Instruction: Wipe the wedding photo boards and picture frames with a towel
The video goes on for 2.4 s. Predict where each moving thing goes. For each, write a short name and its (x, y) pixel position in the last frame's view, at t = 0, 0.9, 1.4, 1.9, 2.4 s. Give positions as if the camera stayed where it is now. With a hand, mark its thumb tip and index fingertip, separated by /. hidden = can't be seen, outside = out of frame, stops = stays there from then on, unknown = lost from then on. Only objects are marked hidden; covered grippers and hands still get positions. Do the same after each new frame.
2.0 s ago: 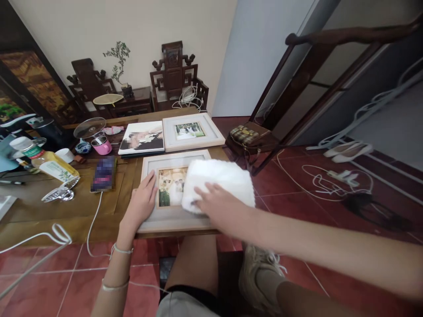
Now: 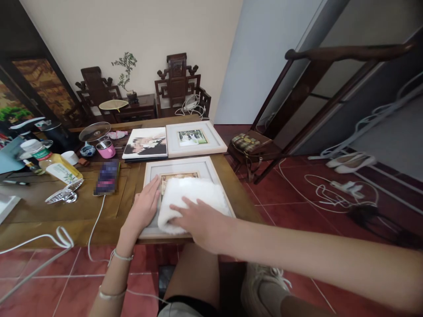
white fluffy towel: (193, 203) (194, 198) (166, 163) (214, 164) (210, 228)
left hand: (159, 192)/(162, 179) (158, 192)/(162, 178) (155, 195)/(166, 183) (150, 199)/(164, 181) (151, 194)/(162, 180)
right hand: (197, 232)/(169, 222) (191, 220)/(178, 224) (171, 176)/(153, 175) (218, 175)/(199, 178) (229, 268)/(188, 251)

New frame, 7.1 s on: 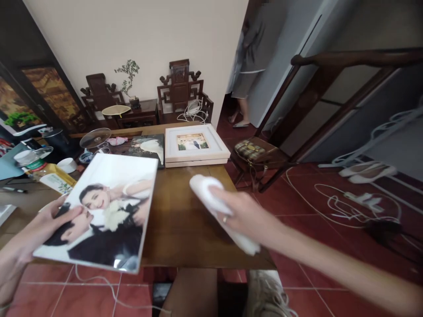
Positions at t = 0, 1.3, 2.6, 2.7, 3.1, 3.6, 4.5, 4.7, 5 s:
white fluffy towel: (221, 210) (207, 178) (202, 186) (204, 183) (219, 260) (203, 185) (201, 183) (209, 207) (205, 246)
white wedding photo board with couple close-up: (108, 207) (178, 216) stops
left hand: (89, 209)/(86, 204) (162, 201)/(160, 190) (158, 217)/(158, 199) stops
right hand: (223, 214)/(204, 198) (206, 192)/(194, 192) (218, 201)/(188, 195) (220, 197)/(190, 190) (222, 292)/(193, 281) (216, 204)/(186, 193) (214, 199)/(187, 191) (219, 241)/(188, 225) (211, 281)/(181, 271)

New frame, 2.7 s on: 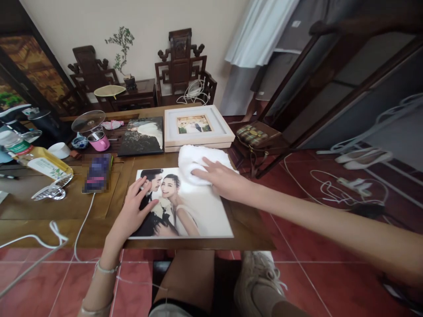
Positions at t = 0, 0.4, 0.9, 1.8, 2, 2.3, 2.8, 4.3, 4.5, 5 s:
white fluffy towel: (206, 166) (220, 242) (205, 168) (203, 166) (210, 190) (205, 228) (205, 171) (211, 209) (207, 178) (217, 225)
right hand: (222, 180)/(191, 174) (222, 271)/(192, 261) (218, 187)/(186, 177) (216, 182)/(187, 174) (219, 224)/(188, 208) (211, 262)/(181, 253) (216, 190)/(188, 181) (226, 237)/(200, 234) (224, 199)/(196, 192) (229, 256)/(206, 253)

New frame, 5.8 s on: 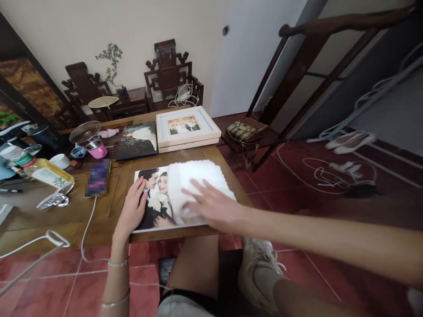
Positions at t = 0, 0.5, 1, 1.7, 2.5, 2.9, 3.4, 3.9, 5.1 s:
white fluffy towel: (198, 190) (184, 178) (187, 182) (187, 163) (172, 168) (179, 197) (176, 169) (178, 211) (204, 159)
right hand: (205, 212)/(184, 208) (191, 198)/(170, 195) (197, 205)/(174, 202) (189, 173)/(172, 171) (177, 188)/(158, 182) (186, 226)/(161, 221) (179, 191)/(158, 184) (186, 237)/(162, 238) (213, 172)/(190, 170)

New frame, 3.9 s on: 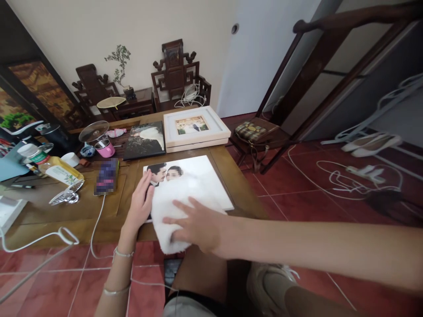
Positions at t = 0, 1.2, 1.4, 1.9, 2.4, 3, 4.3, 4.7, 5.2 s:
white fluffy towel: (186, 211) (213, 160) (219, 187) (206, 170) (213, 203) (203, 160) (187, 218) (180, 167) (191, 214)
left hand: (152, 186)/(154, 172) (160, 190)/(160, 176) (159, 189)/(160, 176) (160, 191)/(160, 176) (160, 190)/(160, 176) (158, 190)/(158, 177) (155, 191)/(159, 177) stops
right hand: (195, 238)/(170, 238) (223, 173)/(199, 170) (228, 212)/(201, 208) (220, 184)/(195, 183) (220, 228)/(199, 228) (211, 176)/(189, 172) (198, 252)/(170, 241) (181, 186)/(166, 181) (198, 248)/(173, 237)

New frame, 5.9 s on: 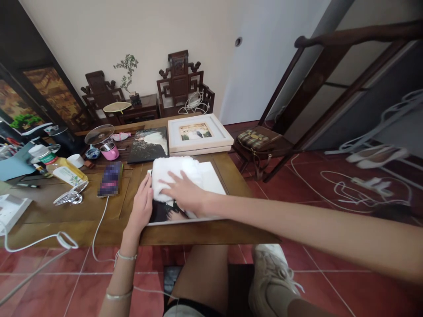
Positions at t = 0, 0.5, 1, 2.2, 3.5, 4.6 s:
white fluffy towel: (178, 178) (194, 206) (164, 170) (213, 184) (210, 164) (199, 175)
left hand: (153, 189)/(154, 175) (161, 193)/(163, 180) (164, 196)/(167, 188) (163, 195)/(163, 181) (165, 197)/(163, 180) (161, 194)/(163, 181)
right hand: (176, 198)/(161, 193) (207, 226)/(184, 226) (166, 181)/(149, 180) (230, 201)/(204, 201) (217, 174)/(195, 173) (201, 192)/(181, 189)

